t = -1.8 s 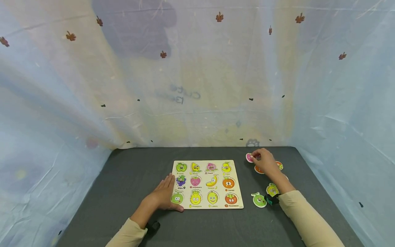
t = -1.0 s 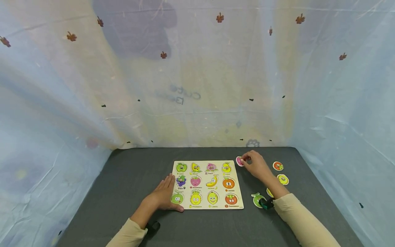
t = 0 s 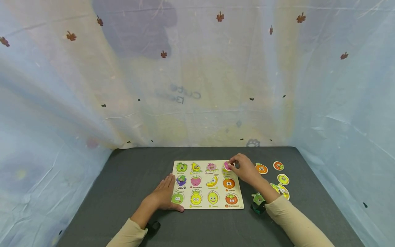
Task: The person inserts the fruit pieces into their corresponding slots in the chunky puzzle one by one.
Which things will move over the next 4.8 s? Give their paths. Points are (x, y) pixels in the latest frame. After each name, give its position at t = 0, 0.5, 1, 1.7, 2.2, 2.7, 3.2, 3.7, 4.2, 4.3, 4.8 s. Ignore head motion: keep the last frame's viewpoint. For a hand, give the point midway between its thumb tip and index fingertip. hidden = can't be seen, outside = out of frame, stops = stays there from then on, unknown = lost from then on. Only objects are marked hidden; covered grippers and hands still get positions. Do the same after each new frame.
pink strawberry puzzle piece: (228, 165) (222, 168) (215, 171) (205, 176) (199, 178) (197, 180) stops
right hand: (226, 167) (219, 170) (213, 173) (203, 177) (197, 179) (195, 180) stops

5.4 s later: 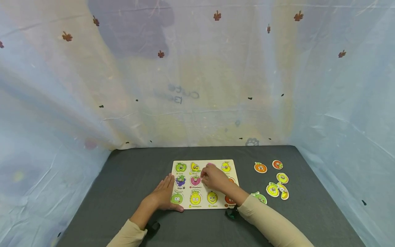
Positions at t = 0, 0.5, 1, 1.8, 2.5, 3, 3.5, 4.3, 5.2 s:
right hand: (199, 180) (206, 179) (217, 177) (237, 175) (252, 177) (266, 177) (276, 181) (282, 191) (284, 190)

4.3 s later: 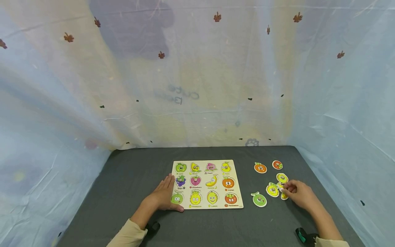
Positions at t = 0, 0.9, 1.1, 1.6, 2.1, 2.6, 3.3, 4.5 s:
yellow banana puzzle piece: (283, 191) (283, 189) (281, 186) (273, 182) (265, 179) (257, 178) (246, 178) (229, 180)
right hand: (281, 191) (283, 191) (282, 188) (274, 185) (265, 182) (257, 181) (246, 180) (228, 182)

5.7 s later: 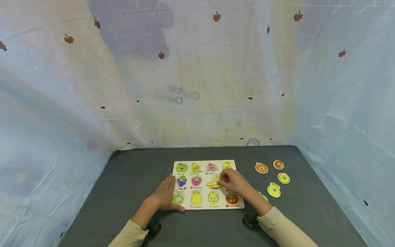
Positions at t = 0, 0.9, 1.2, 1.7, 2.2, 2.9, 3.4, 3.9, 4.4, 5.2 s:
right hand: (216, 184) (213, 183) (212, 184) (212, 184) (214, 184) (223, 182) (231, 179) (241, 176) (250, 172) (260, 169)

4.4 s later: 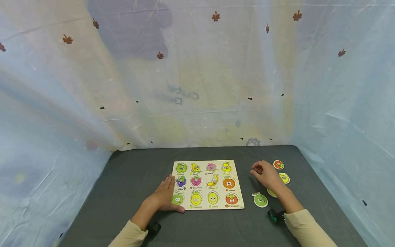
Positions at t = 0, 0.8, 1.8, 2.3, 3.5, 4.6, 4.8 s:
orange fruit puzzle piece: (261, 168) (261, 168) (261, 168) (261, 169) (252, 170) (241, 174) (239, 175)
right hand: (250, 172) (260, 169) (259, 169) (260, 170) (252, 171) (240, 175) (237, 177)

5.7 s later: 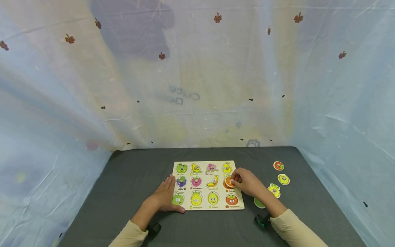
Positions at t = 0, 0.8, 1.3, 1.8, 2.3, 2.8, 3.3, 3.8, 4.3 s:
right hand: (230, 183) (227, 184) (227, 184) (227, 185) (227, 185) (229, 185) (239, 185) (248, 188) (253, 191)

